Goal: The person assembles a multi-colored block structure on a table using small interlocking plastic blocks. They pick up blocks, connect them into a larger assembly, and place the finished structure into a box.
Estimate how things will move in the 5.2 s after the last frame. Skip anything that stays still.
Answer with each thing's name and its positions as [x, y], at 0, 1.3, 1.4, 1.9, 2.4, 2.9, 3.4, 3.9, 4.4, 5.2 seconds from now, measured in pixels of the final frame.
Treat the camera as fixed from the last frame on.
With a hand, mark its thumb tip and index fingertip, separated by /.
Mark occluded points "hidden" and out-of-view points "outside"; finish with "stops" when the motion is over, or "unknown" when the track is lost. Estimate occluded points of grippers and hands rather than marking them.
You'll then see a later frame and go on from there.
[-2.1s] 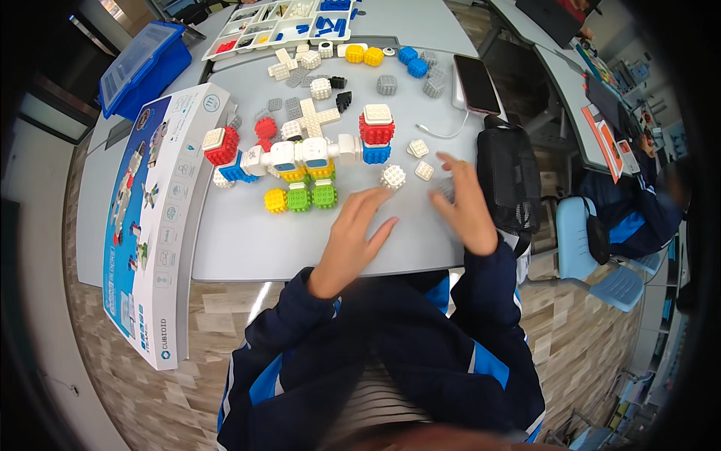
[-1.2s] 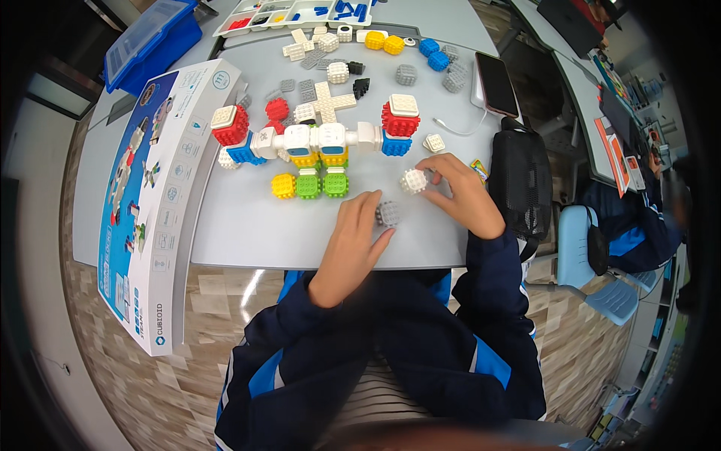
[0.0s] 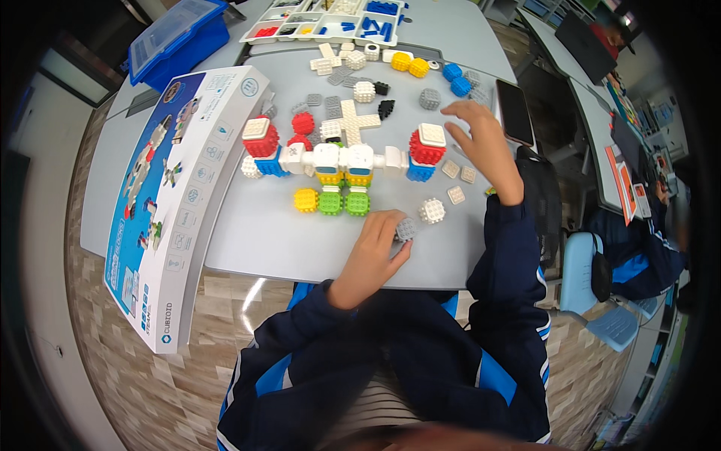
white studded cube block: [433, 211] [433, 211] [433, 211] [433, 211] [431, 212] [425, 224] [420, 219] [414, 217] [416, 219] [414, 225]
flat white square connector: [456, 195] [456, 195] [456, 195] [456, 195] hidden hidden hidden [453, 201] [444, 207] [428, 216]
left hand: [406, 244]/[406, 216] [405, 254]/[408, 219] [405, 254]/[407, 218] [399, 251]/[404, 220] [400, 246]/[399, 216] [409, 251]/[402, 224] [409, 253]/[396, 229] [417, 255]/[397, 226] [411, 251]/[398, 223] [412, 240]/[412, 209]
right hand: [448, 126]/[444, 112] [436, 253]/[435, 222] [428, 251]/[426, 221] [419, 247]/[416, 221] [437, 233]/[434, 193] [436, 235]/[420, 209] [435, 223]/[421, 195] [454, 205]/[455, 186] [441, 223]/[435, 194] [434, 229]/[424, 208]

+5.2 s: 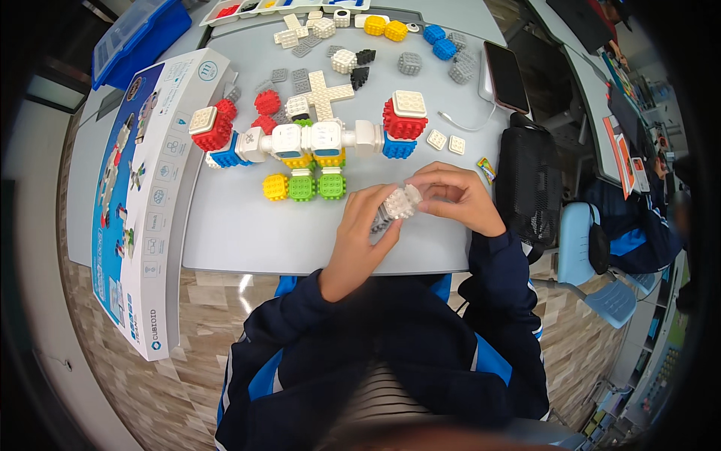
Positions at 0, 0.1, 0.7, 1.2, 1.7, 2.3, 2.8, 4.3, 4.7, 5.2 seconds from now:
gray studded cube block: [381, 221] [381, 222] [392, 226] [381, 232] [377, 233] [375, 237] [376, 237] [362, 243] [358, 250] [352, 256]
white studded cube block: [398, 204] [398, 205] [408, 212] [398, 219] [396, 218] [400, 221] [399, 222] [391, 233] [388, 243] [383, 251]
gray studded cube block: [461, 72] [461, 72] [461, 72] [463, 71] [458, 94] [429, 207] [429, 210] [427, 226] [426, 240] [424, 253]
flat white square connector: [412, 195] [411, 197] [421, 207] [410, 210] [407, 210] [413, 214] [412, 216] [406, 230] [404, 241] [400, 250]
left hand: [396, 221]/[395, 187] [397, 221]/[395, 188] [408, 226]/[404, 197] [404, 231]/[395, 202] [401, 231]/[392, 201] [402, 236]/[397, 205] [402, 237]/[396, 206] [399, 253]/[391, 215] [399, 263]/[390, 223] [394, 276]/[385, 232]
right hand: [420, 208]/[408, 185] [419, 210]/[408, 186] [436, 196]/[428, 168] [460, 76]/[474, 64] [457, 101]/[467, 81] [428, 226]/[428, 190] [424, 228]/[425, 192] [418, 255]/[427, 205] [418, 268]/[431, 216] [411, 281]/[427, 224]

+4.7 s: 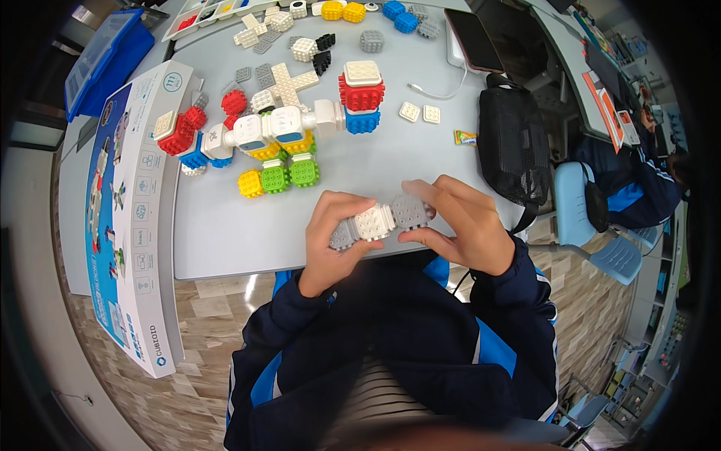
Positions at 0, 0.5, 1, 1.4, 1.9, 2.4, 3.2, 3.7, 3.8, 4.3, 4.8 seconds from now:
gray studded cube block: [342, 235] [336, 241] [331, 247] [335, 241] [361, 199] [377, 188] stops
white studded cube block: [372, 222] [366, 231] [365, 237] [369, 232] [375, 176] [392, 162] stops
gray studded cube block: [408, 212] [406, 225] [407, 224] [408, 217] [392, 156] [404, 139] stops
gray studded cube block: [372, 41] [372, 41] [372, 41] [372, 41] [372, 41] [372, 41] [372, 41] [364, 43] [375, 31] [377, 219] [317, 216]
gray studded cube block: [427, 29] [427, 29] [427, 29] [427, 29] [427, 29] [427, 29] [414, 67] [407, 66] [405, 65] [392, 63] [392, 63]
flat white square connector: [388, 218] [383, 227] [384, 232] [386, 226] [383, 167] [398, 151] stops
flat white square connector: [431, 114] [431, 114] [431, 114] [431, 114] [432, 114] hidden hidden hidden hidden hidden [367, 210]
left hand: [386, 242]/[370, 202] [383, 256]/[365, 211] [382, 258]/[365, 213] [382, 250]/[364, 206] [381, 194]/[366, 162] [398, 197]/[383, 155] [397, 216]/[396, 196] [393, 218]/[394, 199] [388, 220]/[386, 199] [387, 247]/[373, 191] [329, 237]/[314, 192]
right hand: [406, 244]/[410, 186] [399, 258]/[405, 194] [400, 261]/[403, 191] [412, 244]/[404, 181] [430, 142]/[423, 106] [432, 33]/[438, 29] [398, 78]/[419, 47] [363, 50]/[375, 29] [370, 39]/[387, 20] [390, 249]/[380, 189] [364, 223]/[360, 196]

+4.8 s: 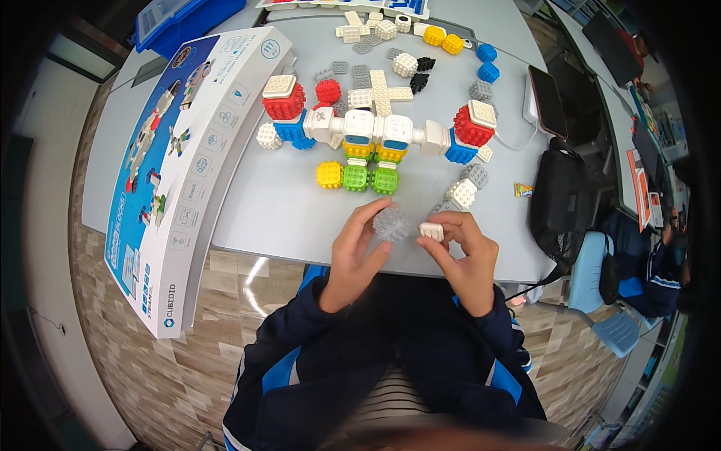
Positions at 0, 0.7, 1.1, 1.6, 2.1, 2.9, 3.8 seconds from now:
gray studded cube block: [392, 224] [404, 233] [407, 239] [395, 231] [390, 217] [385, 245] [382, 240]
flat white square connector: [431, 231] [426, 232] [423, 237] [414, 229] [407, 213] [388, 229] [390, 224]
left hand: [390, 247]/[388, 200] [406, 251]/[406, 213] [401, 252]/[408, 219] [403, 250]/[400, 213] [401, 238]/[395, 201] [405, 252]/[391, 229] [403, 246]/[393, 223]
right hand: [425, 242]/[429, 217] [419, 248]/[425, 220] [421, 253]/[425, 228] [557, 126]/[527, 134] [395, 62]/[397, 54] [476, 42]/[476, 37] unknown

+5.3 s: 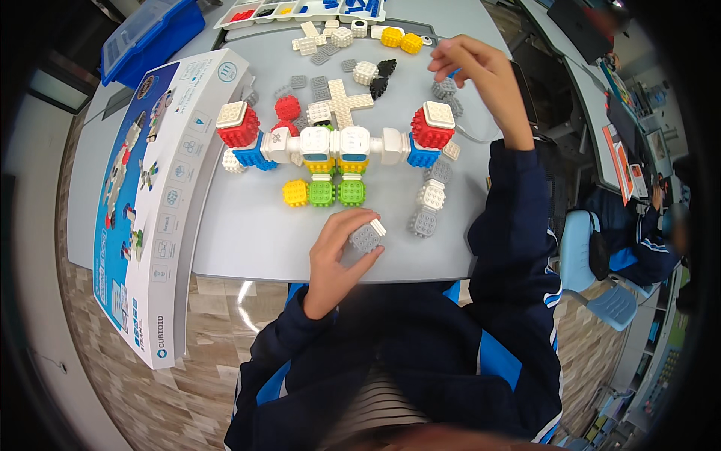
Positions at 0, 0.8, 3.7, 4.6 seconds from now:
gray studded cube block: [454, 108] [454, 108] [421, 225] [394, 213]
left hand: [379, 249]/[373, 216] [387, 248]/[372, 220] [388, 245]/[381, 209] [376, 230]/[352, 198]
right hand: [449, 44]/[434, 57] [435, 90]/[439, 82] [413, 248]/[415, 204] [505, 292]/[507, 293]

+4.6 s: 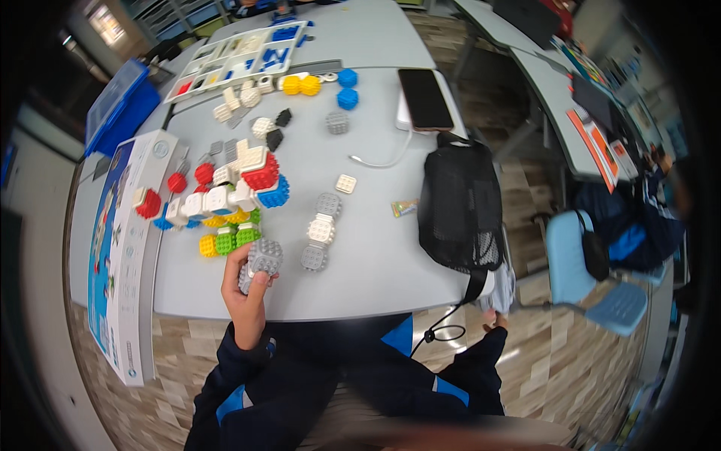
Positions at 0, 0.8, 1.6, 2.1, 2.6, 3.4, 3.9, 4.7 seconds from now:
gray studded cube block: [248, 277] [276, 277] [278, 291] [276, 296] [276, 300] [279, 295] [250, 275] [270, 267]
gray studded cube block: [265, 256] [300, 255] [292, 275] [287, 277] [287, 279] [296, 278] [274, 263] [292, 254]
flat white square connector: hidden [285, 267] [285, 285] [283, 291] [283, 294] [288, 291] [262, 269] [281, 262]
cream bottle with pink lid: hidden hidden [453, 18] [386, 26] [385, 25] [376, 29] stops
left hand: [261, 272]/[254, 245] [303, 273]/[289, 246] [301, 290]/[284, 263] [301, 293]/[280, 265] [302, 296]/[282, 267] [305, 298]/[292, 261] [278, 286]/[250, 249] [286, 285]/[273, 248]
right hand: [493, 316]/[497, 317] [519, 326]/[522, 326] outside [377, 0]/outside [361, 23]/[398, 12] [323, 298]/[311, 247] [284, 290]/[270, 242] [292, 279]/[287, 234]

